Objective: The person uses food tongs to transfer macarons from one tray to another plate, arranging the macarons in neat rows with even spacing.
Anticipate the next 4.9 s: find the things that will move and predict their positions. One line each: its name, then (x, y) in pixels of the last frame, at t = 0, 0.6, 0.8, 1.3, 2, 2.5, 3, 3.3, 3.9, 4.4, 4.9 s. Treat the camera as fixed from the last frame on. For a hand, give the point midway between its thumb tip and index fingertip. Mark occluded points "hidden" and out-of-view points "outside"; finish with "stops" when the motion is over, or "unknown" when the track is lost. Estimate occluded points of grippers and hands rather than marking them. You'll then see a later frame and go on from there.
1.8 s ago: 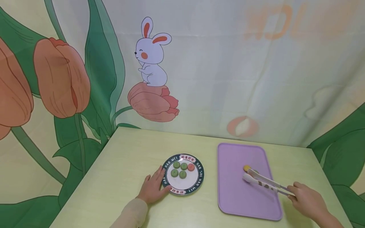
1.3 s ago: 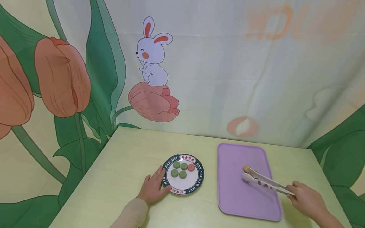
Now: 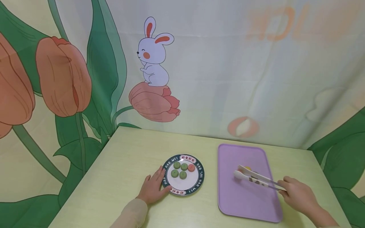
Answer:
white and purple food tongs: (261, 179) (255, 177) (253, 177) (249, 176) (240, 174) (235, 174) (229, 175) (227, 175) (222, 175) (218, 176) (214, 176)
pink macaron: hidden (235, 170) (234, 170) (229, 169) (220, 167) (214, 167) (209, 169) (206, 169) (202, 170) (197, 171) (194, 172)
right hand: (263, 181) (259, 179) (258, 178) (253, 177) (244, 173) (238, 172) (234, 172) (232, 173) (227, 173) (223, 172) (220, 172)

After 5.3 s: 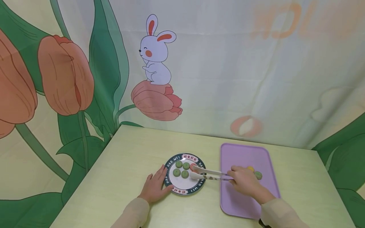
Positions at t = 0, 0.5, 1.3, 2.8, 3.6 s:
white and purple food tongs: (215, 175) (213, 175) (213, 175) (222, 173) (228, 175)
right hand: (220, 172) (219, 172) (218, 171) (228, 170) (235, 172)

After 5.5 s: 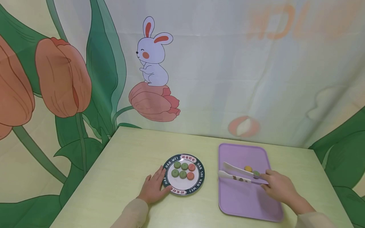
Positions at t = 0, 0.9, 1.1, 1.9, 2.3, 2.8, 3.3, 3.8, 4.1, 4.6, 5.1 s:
white and purple food tongs: (245, 175) (253, 175) (255, 175) (261, 173) (264, 173) (266, 173) stops
right hand: (248, 174) (257, 176) (258, 177) (263, 176) (265, 177) (268, 178) stops

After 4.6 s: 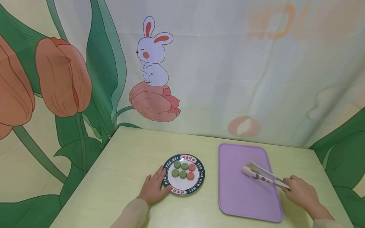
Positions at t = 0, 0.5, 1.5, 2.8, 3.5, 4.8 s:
white and purple food tongs: (266, 175) (266, 175) (263, 174) (251, 176) (244, 177) (232, 178)
yellow macaron: (249, 168) (249, 168) (245, 166) (232, 169) (225, 170) (212, 172)
right hand: (268, 180) (268, 180) (265, 178) (254, 177) (249, 177) (237, 177)

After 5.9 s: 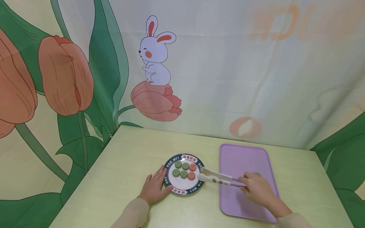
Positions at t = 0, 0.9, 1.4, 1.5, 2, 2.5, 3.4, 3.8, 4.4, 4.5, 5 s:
white and purple food tongs: (223, 179) (214, 182) (210, 184) (210, 184) (208, 185) (210, 185) (218, 181) (222, 180) (228, 178) (231, 178) (236, 179)
yellow macaron: (204, 175) (194, 179) (191, 180) (190, 181) (189, 182) stops
right hand: (229, 177) (221, 179) (218, 180) (217, 180) (216, 180) (217, 180) (224, 177) (227, 176) (234, 176) (236, 176) (241, 177)

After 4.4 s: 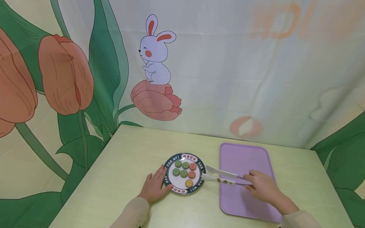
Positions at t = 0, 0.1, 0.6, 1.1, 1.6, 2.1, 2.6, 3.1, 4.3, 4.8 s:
white and purple food tongs: (228, 177) (231, 177) (236, 178) (242, 179) (248, 180) (252, 182) (256, 182) hidden (270, 183) (274, 183)
right hand: (234, 176) (236, 175) (241, 176) (246, 176) (252, 180) (256, 183) (260, 185) unknown

